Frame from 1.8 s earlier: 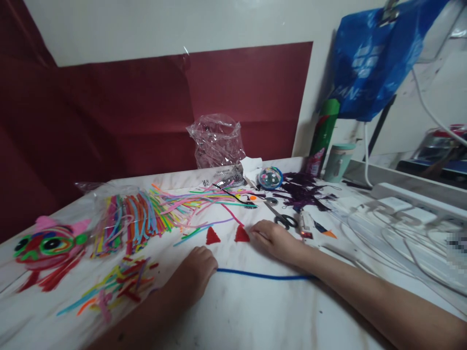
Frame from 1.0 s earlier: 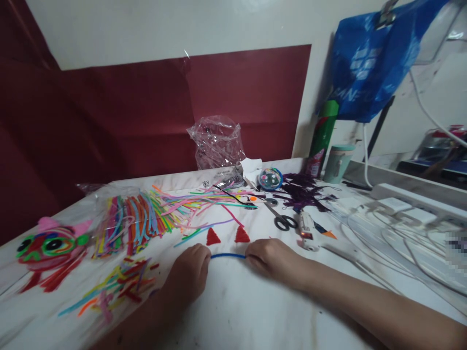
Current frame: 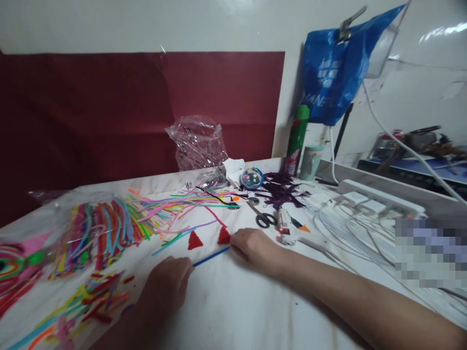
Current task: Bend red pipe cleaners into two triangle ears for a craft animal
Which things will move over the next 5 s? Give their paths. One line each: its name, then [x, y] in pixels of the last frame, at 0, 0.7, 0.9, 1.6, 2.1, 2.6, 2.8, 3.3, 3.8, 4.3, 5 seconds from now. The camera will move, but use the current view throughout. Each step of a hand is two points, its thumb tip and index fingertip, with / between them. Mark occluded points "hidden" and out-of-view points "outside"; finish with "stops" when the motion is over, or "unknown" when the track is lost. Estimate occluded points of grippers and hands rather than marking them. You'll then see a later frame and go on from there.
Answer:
blue pipe cleaner: [212, 256] [214, 235] [220, 252] [219, 253] [230, 255] [213, 272] [211, 291] [205, 314] [204, 323] [205, 325] [223, 244]
left hand: [188, 268]/[186, 280] [188, 261]/[183, 278] [195, 272]/[192, 287] [197, 276]/[192, 293] [202, 311]/[194, 327] [212, 293]/[214, 307] [211, 289]/[216, 294] [217, 290]/[214, 301] [218, 291]/[215, 300] [218, 291]/[215, 302] [202, 280]/[198, 288]
right hand: [235, 247]/[235, 253] [237, 226]/[233, 223] [232, 242]/[224, 239] [239, 220]/[236, 230] [255, 196]/[254, 204] [229, 233]/[231, 242] [226, 243]/[226, 253] [216, 271]/[214, 274] [215, 273]/[218, 281] [214, 275]/[217, 285] [253, 199]/[258, 204]

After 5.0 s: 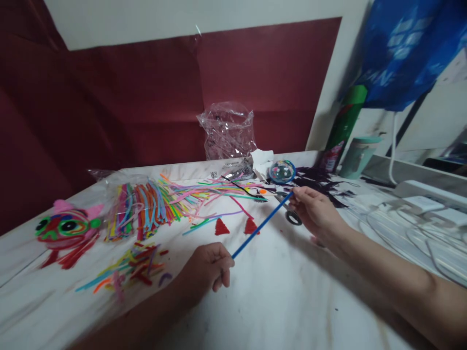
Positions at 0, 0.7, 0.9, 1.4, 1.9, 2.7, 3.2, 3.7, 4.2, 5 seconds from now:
blue pipe cleaner: [255, 231] [237, 298] [234, 301] [232, 299] [232, 269] [263, 288] [263, 304] [244, 307] [242, 306] [222, 237]
left hand: [234, 263]/[229, 269] [250, 274]/[247, 281] [250, 276]/[246, 283] [249, 276]/[246, 284] [225, 252]/[236, 255] [251, 274]/[251, 295] [253, 270]/[261, 285] [248, 265]/[249, 287] [244, 262]/[245, 283] [235, 254]/[237, 257]
right hand: [292, 189]/[295, 196] [251, 254]/[256, 265] [250, 255]/[250, 261] [256, 240]/[258, 250] [278, 250]/[277, 257] [260, 235]/[259, 243] [256, 255]/[258, 255] [255, 263]/[242, 252] [256, 264]/[238, 252] [255, 252]/[258, 261]

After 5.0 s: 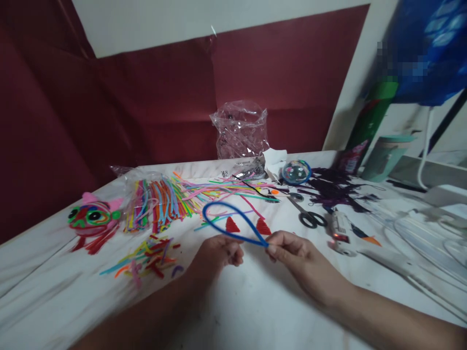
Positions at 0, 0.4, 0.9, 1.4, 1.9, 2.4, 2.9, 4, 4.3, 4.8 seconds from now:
blue pipe cleaner: [233, 233] [215, 256] [234, 230] [231, 228] [223, 241] [239, 245] [232, 236] [228, 230] [228, 229] [244, 245]
black-handled scissors: [305, 214] [305, 214] [305, 214] [305, 214] [305, 214] [302, 209] [300, 216] [265, 259] stops
left hand: [246, 251]/[248, 254] [254, 260]/[253, 265] [211, 215]/[208, 220] [233, 236]/[236, 244] [223, 224]/[223, 231] [245, 251]/[244, 266] [235, 241]/[234, 257] [231, 240]/[229, 252] [230, 240]/[230, 253] [241, 253]/[240, 272]
right hand: [267, 250]/[270, 259] [260, 267]/[270, 279] [263, 246]/[272, 255] [263, 253]/[267, 258] [255, 264]/[257, 269] [309, 214]/[304, 213] [313, 221]/[307, 218] [267, 270]/[257, 265] [263, 267]/[257, 266] [272, 268]/[257, 266]

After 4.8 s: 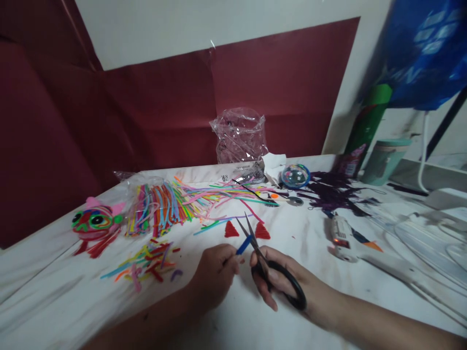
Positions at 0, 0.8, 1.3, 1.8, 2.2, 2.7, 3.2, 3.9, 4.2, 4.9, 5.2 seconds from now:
blue pipe cleaner: [242, 249] [226, 268] [247, 253] [253, 277] [253, 264] [251, 257] [251, 249] [248, 240] [248, 243] [248, 234] [247, 237]
black-handled scissors: [263, 262] [287, 212] [288, 216] [292, 218] stops
left hand: [238, 257]/[238, 276] [238, 249]/[240, 255] [247, 261]/[244, 272] [249, 280]/[244, 295] [249, 282]/[253, 274] [243, 266]/[247, 262] [237, 256]/[236, 272] [233, 250]/[231, 266] unknown
right hand: [267, 272]/[254, 269] [286, 222]/[285, 214] [296, 224]/[295, 224] [263, 280]/[256, 282] [263, 258]/[262, 263] [264, 258]/[266, 265] [269, 243]/[268, 249] [271, 237]/[271, 242] stops

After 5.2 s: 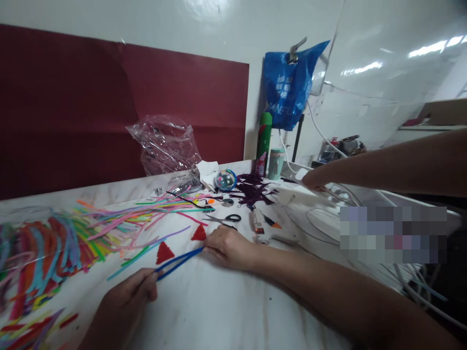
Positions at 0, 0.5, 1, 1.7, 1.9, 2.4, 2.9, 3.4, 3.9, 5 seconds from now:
blue pipe cleaner: [179, 262] [182, 261] [178, 262] [180, 284] [174, 266] [191, 275] [203, 283] [208, 286] [200, 294] [208, 314]
left hand: [156, 277]/[152, 296] [161, 282]/[164, 286] unknown
right hand: [204, 252]/[207, 255] [206, 248]/[208, 252] [204, 251]/[206, 254] [197, 278]/[197, 281] [198, 249]/[200, 258] [200, 250]/[203, 263] [203, 247]/[209, 257] [202, 252]/[209, 258] [199, 253]/[207, 262] [188, 277]/[196, 291]

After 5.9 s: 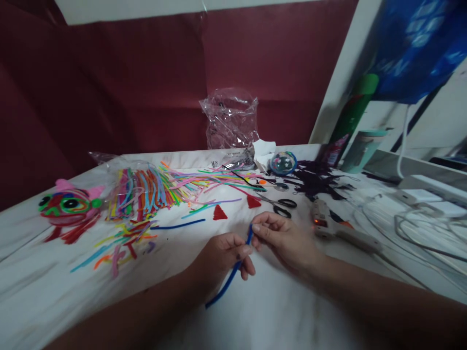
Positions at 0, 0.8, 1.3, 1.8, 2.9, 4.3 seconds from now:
blue pipe cleaner: [233, 272] [246, 256] [228, 270] [247, 250] [230, 270] [224, 267]
left hand: [252, 248]/[249, 256] [243, 256]/[241, 262] [248, 248]/[244, 255] [244, 253]/[240, 258] [248, 246]/[247, 254] [244, 244]/[241, 252]
right hand: [252, 228]/[251, 229] [255, 242]/[253, 251] [249, 230]/[250, 236] [253, 246]/[253, 251] [248, 231]/[249, 238] [247, 238]/[245, 240]

